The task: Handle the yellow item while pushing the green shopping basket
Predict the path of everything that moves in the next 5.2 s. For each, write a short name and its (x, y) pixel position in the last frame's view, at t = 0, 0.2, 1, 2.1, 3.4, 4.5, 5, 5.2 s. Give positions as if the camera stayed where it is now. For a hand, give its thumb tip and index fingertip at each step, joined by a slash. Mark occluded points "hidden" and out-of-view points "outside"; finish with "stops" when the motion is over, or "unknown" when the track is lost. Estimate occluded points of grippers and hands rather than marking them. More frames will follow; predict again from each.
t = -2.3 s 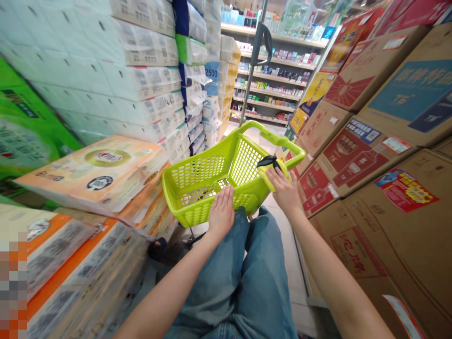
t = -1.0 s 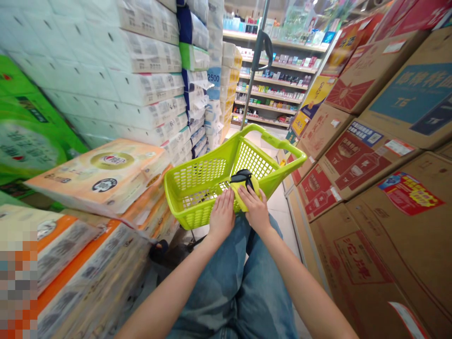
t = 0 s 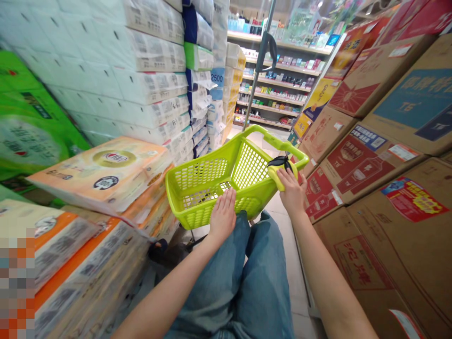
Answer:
yellow and black cleaning cloth: (282, 169) (272, 176) (258, 181) (280, 177) (283, 175) (294, 169) (308, 162) (283, 173)
left hand: (233, 212)/(235, 191) (233, 212)/(235, 190) (233, 212)/(235, 190) (271, 203)/(267, 177) (266, 202)/(271, 180) stops
right hand: (283, 186)/(275, 171) (268, 193)/(262, 175) (256, 201)/(248, 182) (278, 194)/(270, 179) (283, 195)/(274, 178) (288, 186)/(282, 168) (302, 177)/(299, 161) (282, 191)/(274, 174)

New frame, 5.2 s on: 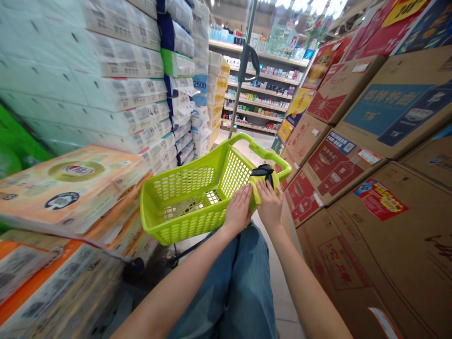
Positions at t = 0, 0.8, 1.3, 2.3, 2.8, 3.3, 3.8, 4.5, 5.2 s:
lime green shopping basket cart: (211, 190) (211, 191) (210, 190) (211, 190) (210, 190) (210, 190) (213, 191) (223, 184) (218, 183)
yellow and black cleaning cloth: (263, 180) (264, 180) (263, 179) (277, 174) (263, 180) (277, 173) (278, 170) (282, 176) (260, 184)
left hand: (248, 210)/(252, 187) (248, 210)/(252, 188) (248, 210)/(251, 188) (247, 210)/(252, 187) (248, 210)/(252, 187) (248, 211)/(252, 187) (248, 211)/(253, 187) (244, 207)/(251, 186) (228, 203)/(238, 186)
right hand: (263, 198)/(256, 182) (269, 197)/(259, 182) (262, 197)/(256, 180) (280, 193)/(271, 177) (264, 198)/(255, 183) (273, 188)/(267, 174) (284, 178)/(273, 172) (283, 185)/(274, 178) (253, 201)/(246, 183)

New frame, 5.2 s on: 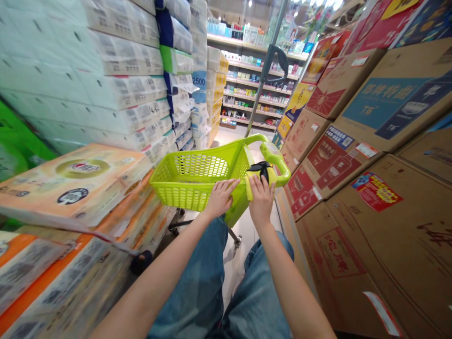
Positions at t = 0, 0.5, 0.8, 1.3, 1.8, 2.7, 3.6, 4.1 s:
yellow and black cleaning cloth: (261, 178) (276, 177) (262, 177) (258, 178) (257, 177) (281, 174) (271, 177) (258, 178)
left hand: (230, 197)/(240, 180) (234, 198)/(242, 180) (238, 201)/(245, 181) stops
right hand: (255, 195)/(248, 177) (269, 198)/(265, 176) (266, 198)/(256, 179) (258, 197)/(248, 179) (254, 196)/(246, 179) (274, 191)/(270, 174) (270, 195)/(262, 177) (259, 197)/(249, 180)

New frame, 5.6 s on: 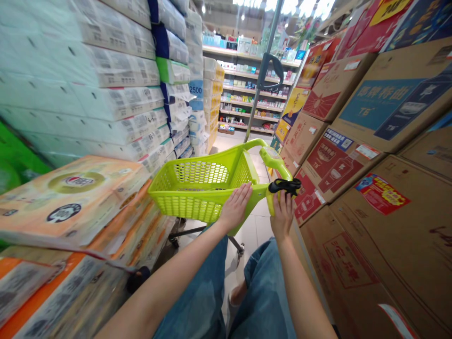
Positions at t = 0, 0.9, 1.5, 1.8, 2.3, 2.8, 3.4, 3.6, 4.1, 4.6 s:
yellow and black cleaning cloth: (283, 192) (275, 188) (294, 180) (270, 186) (268, 185) (269, 188) (293, 181) (287, 183) (289, 180) (291, 180)
left hand: (241, 207)/(251, 188) (244, 207)/(252, 187) (245, 207)/(252, 186) (250, 204)/(253, 186) (248, 204)/(252, 187) stops
right hand: (277, 211)/(272, 193) (273, 209)/(265, 191) (284, 203)/(286, 182) (271, 207)/(261, 189) (270, 207)/(260, 191) (270, 208)/(260, 191) (283, 206)/(285, 183) (279, 208)/(282, 184) (282, 205)/(287, 181) (282, 206)/(289, 182)

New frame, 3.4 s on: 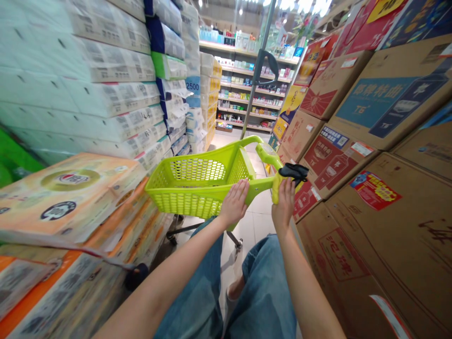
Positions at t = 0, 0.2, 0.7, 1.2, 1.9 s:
yellow and black cleaning cloth: (289, 178) (283, 180) (285, 176) (287, 177) (267, 185)
right hand: (280, 202)/(281, 180) (275, 204)/(278, 181) (278, 202)/(284, 178) (278, 202)/(285, 179) (265, 207)/(257, 187)

